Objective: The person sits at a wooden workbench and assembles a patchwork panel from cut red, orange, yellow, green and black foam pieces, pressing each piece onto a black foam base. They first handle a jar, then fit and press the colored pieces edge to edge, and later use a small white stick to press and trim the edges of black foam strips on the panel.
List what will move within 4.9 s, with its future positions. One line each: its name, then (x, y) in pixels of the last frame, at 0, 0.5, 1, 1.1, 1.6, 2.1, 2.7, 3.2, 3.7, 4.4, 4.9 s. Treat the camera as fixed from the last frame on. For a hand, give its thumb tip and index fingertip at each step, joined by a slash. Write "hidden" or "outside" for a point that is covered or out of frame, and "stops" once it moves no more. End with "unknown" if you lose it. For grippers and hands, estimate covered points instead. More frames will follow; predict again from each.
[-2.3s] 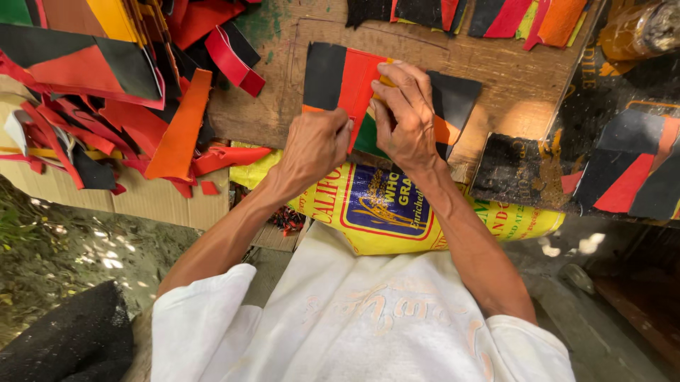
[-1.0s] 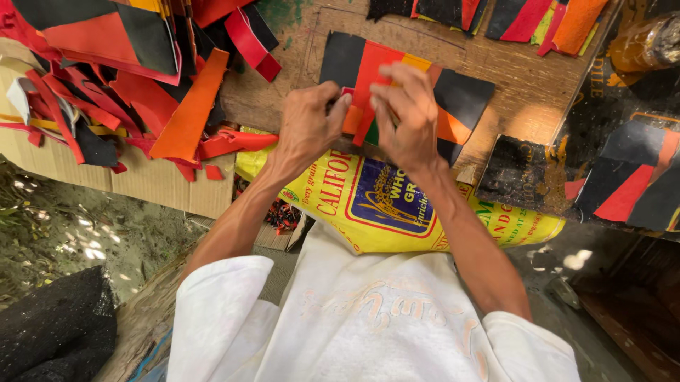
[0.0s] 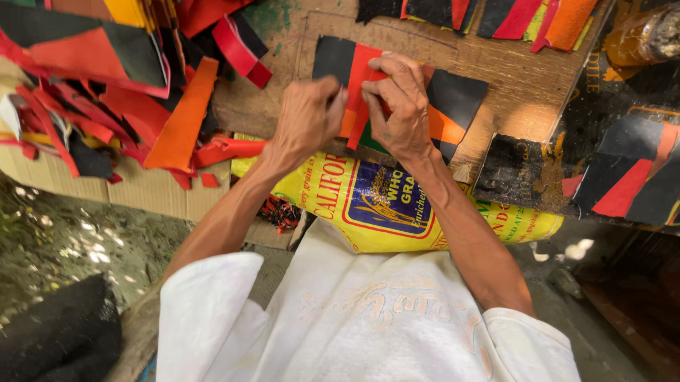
multicolored patchwork panel with green triangle: (395, 101) (394, 100) (395, 100) (395, 100) (396, 101) (394, 100) (393, 98) (396, 99) (394, 97) (393, 99) (394, 121)
small red square scrap: hidden hidden hidden hidden (351, 72) (347, 78) hidden hidden hidden (299, 124) (353, 76)
left hand: (343, 93)/(326, 106) (351, 84)/(334, 98) (344, 93)/(330, 106) (345, 94)/(329, 108) (346, 86)/(331, 99) (353, 59)/(342, 70) (354, 58)/(341, 69) (363, 46)/(350, 61) (356, 60)/(342, 71) (298, 116)/(291, 127) (352, 74)/(345, 87)
right hand: (366, 91)/(369, 86) (367, 93)/(367, 88) (365, 94)/(367, 89) (365, 94)/(367, 89) (364, 93)/(366, 88) (367, 92)/(367, 84) (368, 90)/(369, 82) (371, 92)/(370, 85) (377, 86)/(375, 75) (339, 197)/(332, 183) (440, 131)/(463, 86)

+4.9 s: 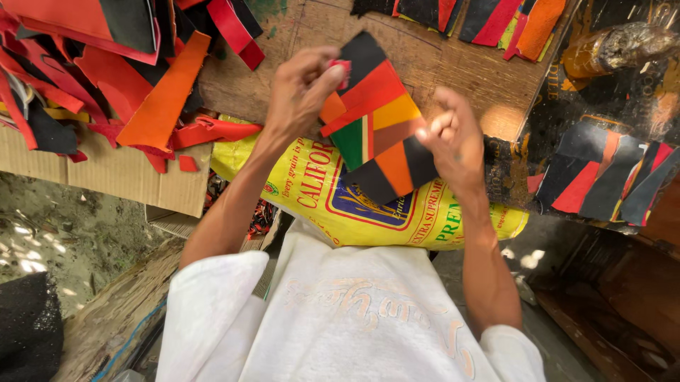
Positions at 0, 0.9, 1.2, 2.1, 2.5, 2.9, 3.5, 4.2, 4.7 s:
multicolored patchwork panel with green triangle: (377, 119) (375, 132) (374, 131) (371, 129) (373, 131) (370, 128) (386, 125) (379, 105) (375, 118)
small red square scrap: (340, 73) hidden hidden hidden hidden (313, 119) (320, 205) (320, 68) (332, 67)
left hand: (340, 71)/(331, 84) (377, 70)/(363, 82) (378, 69)/(365, 80) (378, 60)/(366, 69) (369, 79)/(355, 89) (313, 130)/(306, 136) (323, 196)/(314, 209) (322, 61)/(309, 68) (341, 69)/(329, 72)
right hand: (418, 133)/(440, 94) (388, 93)/(390, 87) (386, 96)/(388, 89) (386, 95)/(388, 88) (384, 95)/(387, 88) (371, 103)/(390, 66) (361, 202)/(346, 196) (441, 132)/(455, 110) (381, 107)/(387, 98)

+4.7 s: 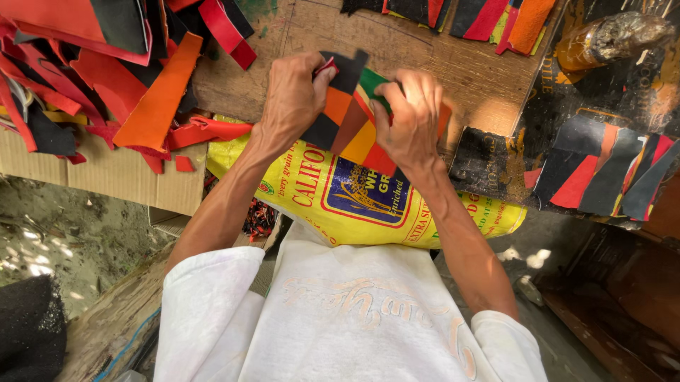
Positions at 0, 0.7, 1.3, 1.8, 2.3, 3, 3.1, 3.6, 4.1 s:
multicolored patchwork panel with green triangle: (370, 117) (350, 133) (349, 132) (348, 131) (348, 132) (351, 134) (351, 134) (357, 134) (361, 130)
small red square scrap: (326, 67) hidden hidden hidden hidden hidden hidden hidden (308, 76)
left hand: (335, 69)/(323, 72) (361, 108)/(348, 119) (360, 105)/(349, 117) (359, 106)/(349, 116) (361, 105)/(350, 115) (365, 105)/(353, 114) (367, 101)/(352, 107) (324, 89)/(318, 93) (309, 83)/(298, 86)
right hand: (376, 105)/(382, 97) (370, 120)/(374, 115) (368, 119)/(372, 115) (369, 119)/(373, 114) (371, 119)/(375, 115) (372, 119)/(375, 114) (374, 119)/(376, 114) (377, 114)/(384, 90) (378, 120)/(377, 99)

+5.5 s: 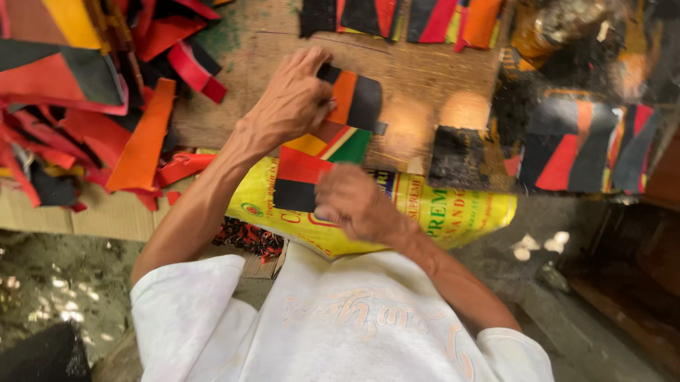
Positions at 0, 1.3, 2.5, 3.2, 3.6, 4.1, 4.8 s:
multicolored patchwork panel with green triangle: (327, 138) (335, 97) outside outside outside (85, 46) (85, 46)
small red square scrap: hidden (269, 103) (79, 49) (89, 69) (88, 53) (280, 51) (269, 48)
left hand: (335, 104)/(325, 100) (272, 96)/(270, 104) (66, 30)/(87, 41) (83, 57)/(99, 59) (87, 45)/(106, 55) (277, 50)/(280, 47) (503, 158)/(540, 139)
right hand: (323, 201)/(326, 192) (411, 136)/(425, 105) (396, 98)/(398, 77) outside outside (380, 155)/(379, 138) (622, 186)/(647, 168)

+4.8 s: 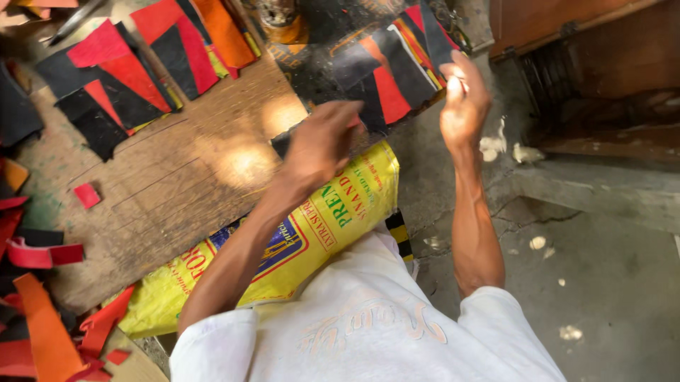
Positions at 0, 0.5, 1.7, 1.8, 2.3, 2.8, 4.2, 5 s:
stack of black and red patchwork pieces: (385, 76) (373, 76) (285, 87) (227, 112) (227, 150) (223, 152) (215, 159) (215, 159)
curved black foam strip: (404, 66) (388, 48) hidden hidden (254, 145) (255, 134) (289, 96) (268, 81)
thin white strip: (413, 56) (400, 47) hidden hidden (270, 139) (271, 135) (264, 137) (145, 171)
left hand: (348, 125)/(356, 93) (442, 113)/(431, 43) (253, 70)/(250, 44) (199, 120)/(194, 94) (234, 188)/(215, 154) (263, 198)/(268, 174) (262, 131)/(256, 128) (170, 176)/(159, 180)
right hand: (455, 74)/(456, 48) (454, 63)/(450, 24) (434, 51)/(432, 24) (437, 53)/(441, 14) (288, 172)/(281, 157) (266, 140)/(268, 134) (290, 93)/(275, 91) (270, 109)/(257, 98)

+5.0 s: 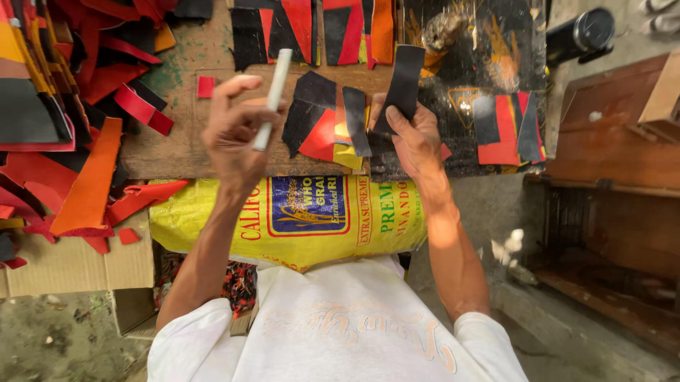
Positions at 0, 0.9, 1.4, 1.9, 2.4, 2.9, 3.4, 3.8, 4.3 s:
curved black foam strip: (401, 89) (387, 51) (389, 51) (398, 61) (390, 67) (385, 68) (383, 66) stops
thin white strip: (273, 99) (352, 82) (356, 78) (306, 53) (353, 61) stops
left hand: (284, 115)/(280, 112) (320, 119)/(322, 83) (341, 121)/(334, 98) (320, 99)/(317, 69) (351, 116)/(357, 74) (353, 118)/(361, 80) (353, 118)/(360, 80) (350, 117)/(359, 79) (346, 116)/(359, 76)
right hand: (388, 110)/(379, 97) (381, 75)/(365, 60) (383, 77)/(366, 62) (401, 72)/(382, 54) (378, 100)/(373, 60) (375, 101)/(367, 68) (372, 101)/(365, 67) (371, 102)/(365, 70) (363, 112)/(365, 68)

